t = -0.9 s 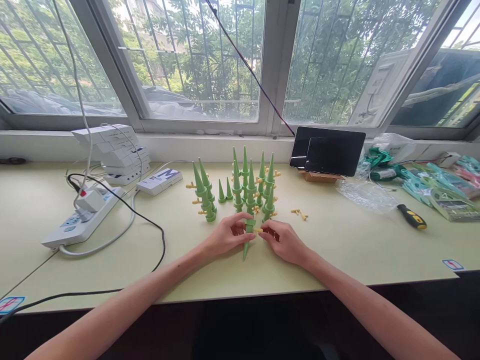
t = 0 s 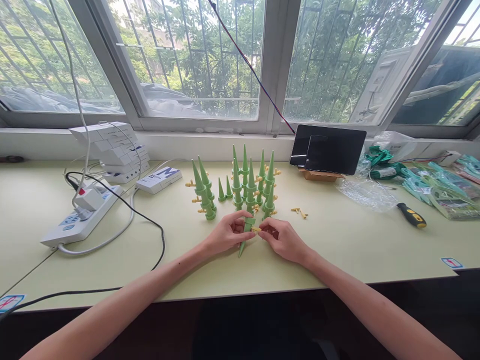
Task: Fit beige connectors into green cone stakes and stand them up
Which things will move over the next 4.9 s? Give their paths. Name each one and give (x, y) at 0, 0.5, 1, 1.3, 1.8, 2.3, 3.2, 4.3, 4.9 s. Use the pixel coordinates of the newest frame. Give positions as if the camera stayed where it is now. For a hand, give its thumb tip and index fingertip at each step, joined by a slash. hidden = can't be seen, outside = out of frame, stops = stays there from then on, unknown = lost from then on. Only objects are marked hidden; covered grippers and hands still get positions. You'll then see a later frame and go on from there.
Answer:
left hand: (256, 233)/(254, 221) (256, 235)/(255, 222) (256, 235)/(256, 223) (255, 233)/(253, 221) (255, 234)/(254, 222) (256, 236)/(254, 223) (256, 235)/(255, 222) (253, 220)/(251, 222) (253, 223)/(249, 234)
right hand: (260, 232)/(260, 235) (261, 232)/(264, 239) (262, 230)/(267, 241) (260, 230)/(262, 238) (261, 232)/(263, 236) (261, 232)/(264, 237) (259, 230)/(264, 238) (261, 234)/(258, 224) (260, 242)/(254, 233)

